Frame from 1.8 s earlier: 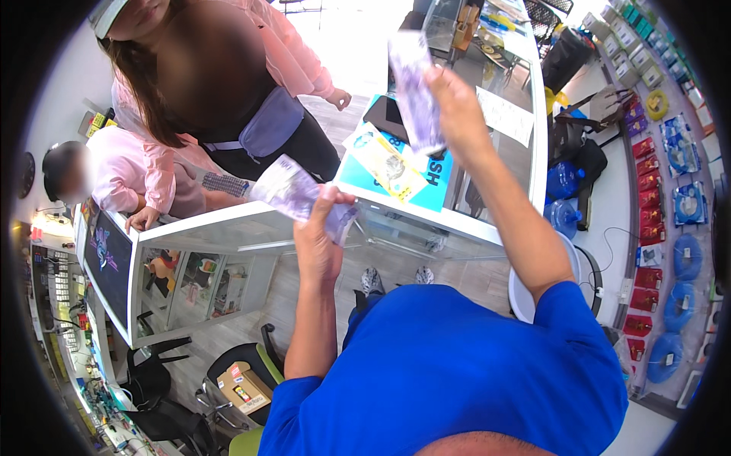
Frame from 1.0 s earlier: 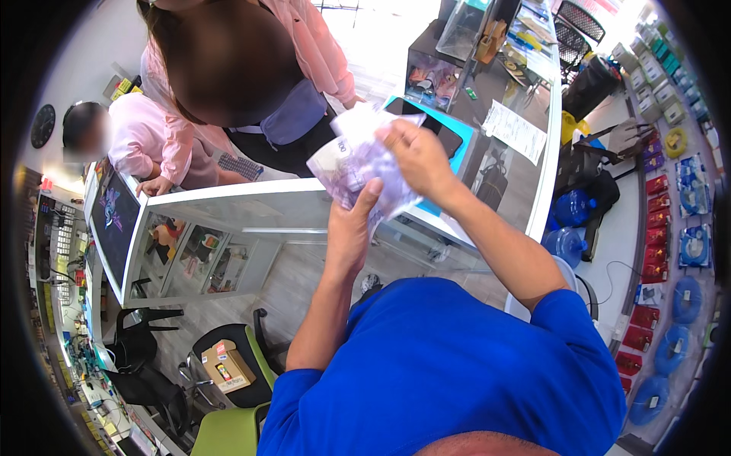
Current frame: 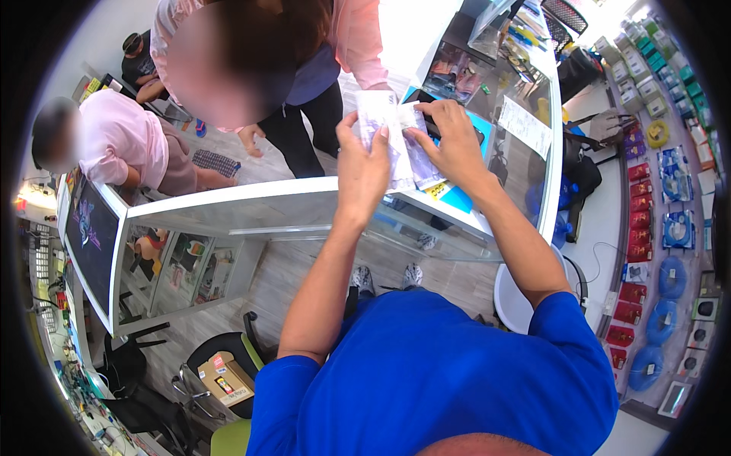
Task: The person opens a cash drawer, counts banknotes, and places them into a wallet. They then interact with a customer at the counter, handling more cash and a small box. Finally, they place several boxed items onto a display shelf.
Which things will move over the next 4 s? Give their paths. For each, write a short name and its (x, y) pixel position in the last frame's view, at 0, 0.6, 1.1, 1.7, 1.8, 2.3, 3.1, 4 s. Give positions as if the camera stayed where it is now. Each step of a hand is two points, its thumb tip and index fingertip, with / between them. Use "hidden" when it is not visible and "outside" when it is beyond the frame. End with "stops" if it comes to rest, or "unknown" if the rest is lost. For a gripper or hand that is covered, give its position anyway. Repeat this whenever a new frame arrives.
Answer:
bunch of purple banknotes: (420, 148) (416, 163) (423, 162) (427, 158) (430, 156) hidden hidden hidden
purple banknote: (384, 139) (402, 145) (411, 148) (422, 147) (424, 146) hidden hidden hidden
black smartphone: (440, 114) (440, 114) (444, 114) (451, 118) (451, 118) (451, 118) (444, 117) (466, 115)
white paper receipt: (525, 125) (525, 125) (525, 125) (520, 131) (525, 127) (403, 142) (423, 157) (423, 157)
left hand: (381, 131)/(357, 117) (413, 177)/(410, 146) (429, 175)/(414, 144) (425, 162)/(413, 138) (422, 159)/(409, 137) (395, 155)/(375, 137) (401, 172)/(370, 132) (579, 102)/(560, 79)
right hand: (413, 134)/(420, 108) (427, 158)/(423, 138) (448, 143)/(461, 106) (529, 128)/(538, 117) (532, 129)/(536, 121) (419, 146)/(420, 131) (450, 146)/(459, 107) (571, 198)/(559, 197)

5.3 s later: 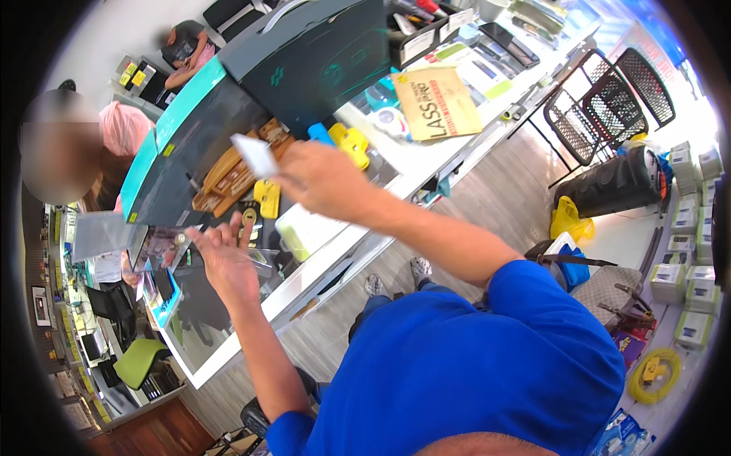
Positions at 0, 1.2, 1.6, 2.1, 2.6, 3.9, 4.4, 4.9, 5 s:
small white wrapper: (255, 155) (228, 199) (194, 246) (246, 200) (183, 244) (200, 420) (167, 420) (143, 388) (142, 390)
yellow plastic clamp: (267, 196) (240, 175) (217, 209) (264, 184) (291, 162) (198, 372) (148, 340) (160, 273) (169, 266)
yellow plastic clamp: (351, 144) (343, 122) (345, 159) (298, 162) (306, 166) (200, 385) (151, 348) (161, 277) (171, 270)
blue plastic clamp: (321, 136) (321, 136) (324, 153) (308, 142) hidden (208, 387) (157, 351) (164, 278) (173, 271)
green and black office chair: (139, 363) (139, 363) (139, 363) (139, 363) (139, 363) (139, 363) (139, 363) (145, 350) (147, 349)
left hand: (192, 232)/(219, 237) (241, 181)/(234, 186) (217, 228)/(209, 229) (262, 196)/(252, 194) (187, 239)/(181, 245) (183, 422)/(189, 425) (158, 424)/(160, 425) (135, 385)/(138, 387) (135, 388)/(139, 391)
right hand: (276, 186)/(284, 178) (349, 123)/(355, 113) (351, 150)/(340, 148) (321, 166)/(305, 149) (323, 172)/(310, 152) (199, 391)/(202, 379) (150, 352)/(154, 345) (162, 280)/(163, 273) (170, 273)/(172, 265)

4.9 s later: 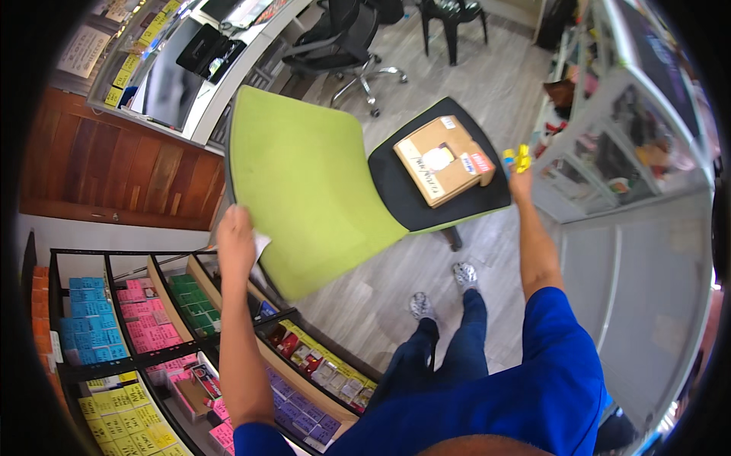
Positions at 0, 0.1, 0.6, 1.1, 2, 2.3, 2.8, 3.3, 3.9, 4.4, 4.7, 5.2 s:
small white wrapper: (258, 245) (251, 251) (197, 306) (224, 255) (291, 161) (356, 50) outside outside outside outside outside hidden
yellow plastic clamp: (523, 158) (521, 158) (450, 173) (350, 220) (508, 114) (515, 47) (554, 40) hidden hidden hidden hidden hidden
yellow plastic clamp: (509, 155) (509, 157) (442, 173) (344, 219) (498, 115) (501, 41) (548, 34) hidden hidden hidden hidden hidden
blue plastic clamp: (509, 162) (510, 163) (439, 180) (344, 227) (495, 127) (499, 52) (540, 36) hidden hidden hidden hidden hidden
green and black office chair: (365, 188) (372, 187) (317, 193) (241, 275) (290, 127) stops
flat cardboard box with stickers: (443, 160) (443, 162) (378, 178) (292, 245) hidden hidden hidden hidden hidden hidden hidden hidden
black plastic chair: (452, 17) (452, 17) (452, 17) (452, 17) (452, 17) (452, 17) (452, 17) (452, 17) outside outside stops
left hand: (241, 213)/(244, 221) (234, 224)/(236, 236) (175, 290)/(184, 299) (181, 383)/(187, 384) (265, 141)/(267, 142) (340, 29)/(344, 36) outside outside outside outside outside outside
right hand: (510, 162)/(519, 159) (509, 162)/(520, 161) (437, 181)/(446, 174) (343, 230)/(351, 221) (492, 117)/(497, 119) (500, 40)/(500, 47) (545, 31)/(545, 36) (503, 33)/(501, 37) outside outside/(499, 5) outside/(478, 7) outside

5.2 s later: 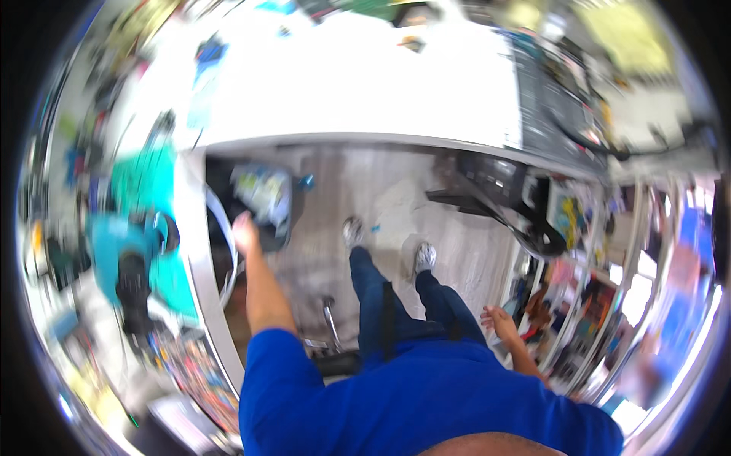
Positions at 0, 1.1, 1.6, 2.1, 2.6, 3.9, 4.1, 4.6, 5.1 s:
right hand: (489, 306)/(482, 310) outside outside outside outside outside outside outside outside

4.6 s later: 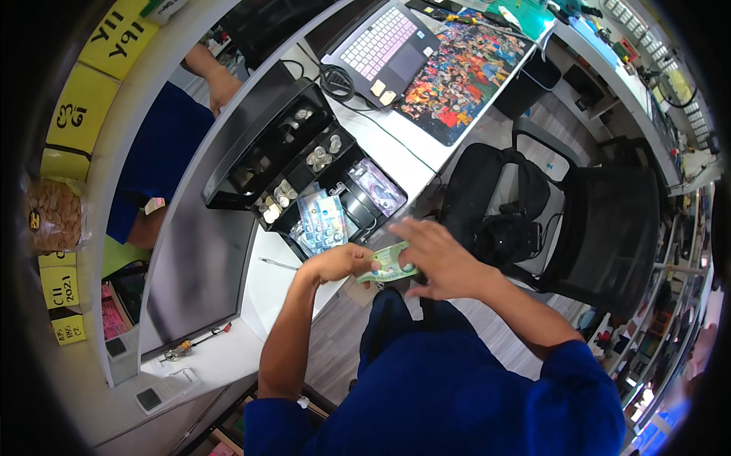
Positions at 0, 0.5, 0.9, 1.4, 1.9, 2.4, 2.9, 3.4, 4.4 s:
green banknote: (388, 263) (409, 222) (354, 190) (361, 198) stops
bunch of blue banknotes: (322, 221) (322, 221) (322, 221) (329, 224) (346, 210) (385, 201) (436, 212) (438, 225) (386, 223)
left hand: (380, 266)/(381, 274) (371, 201)/(368, 205) (337, 167)/(347, 175) (329, 221)/(302, 215) (335, 210)/(331, 206) (372, 203)/(374, 197) (425, 203)/(437, 195) (415, 209)/(425, 202) (365, 201)/(359, 170)
right hand: (411, 280)/(407, 258) (425, 249)/(434, 244) (359, 214)/(363, 201) (417, 253)/(423, 242) (361, 225)/(365, 207) (383, 213)/(385, 202) (428, 210)/(446, 194) (481, 245)/(469, 239) (417, 228)/(403, 222)

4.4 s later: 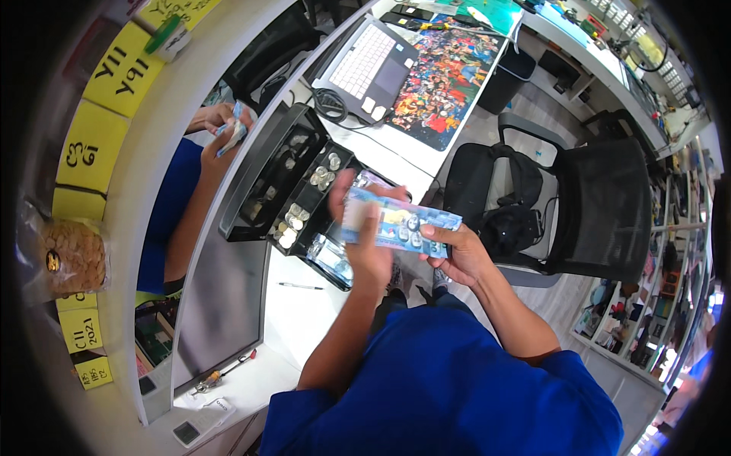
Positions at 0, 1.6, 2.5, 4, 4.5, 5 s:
bunch of blue banknotes: (400, 225) (351, 265) hidden hidden hidden hidden
black metal cash box: (306, 199) (323, 199) hidden hidden hidden hidden
left hand: (378, 208)/(367, 181) (280, 155)/(265, 131) (572, 411)/(573, 407) outside outside unknown
right hand: (425, 226)/(412, 223) (457, 291)/(458, 283) (580, 435)/(578, 427) outside outside outside

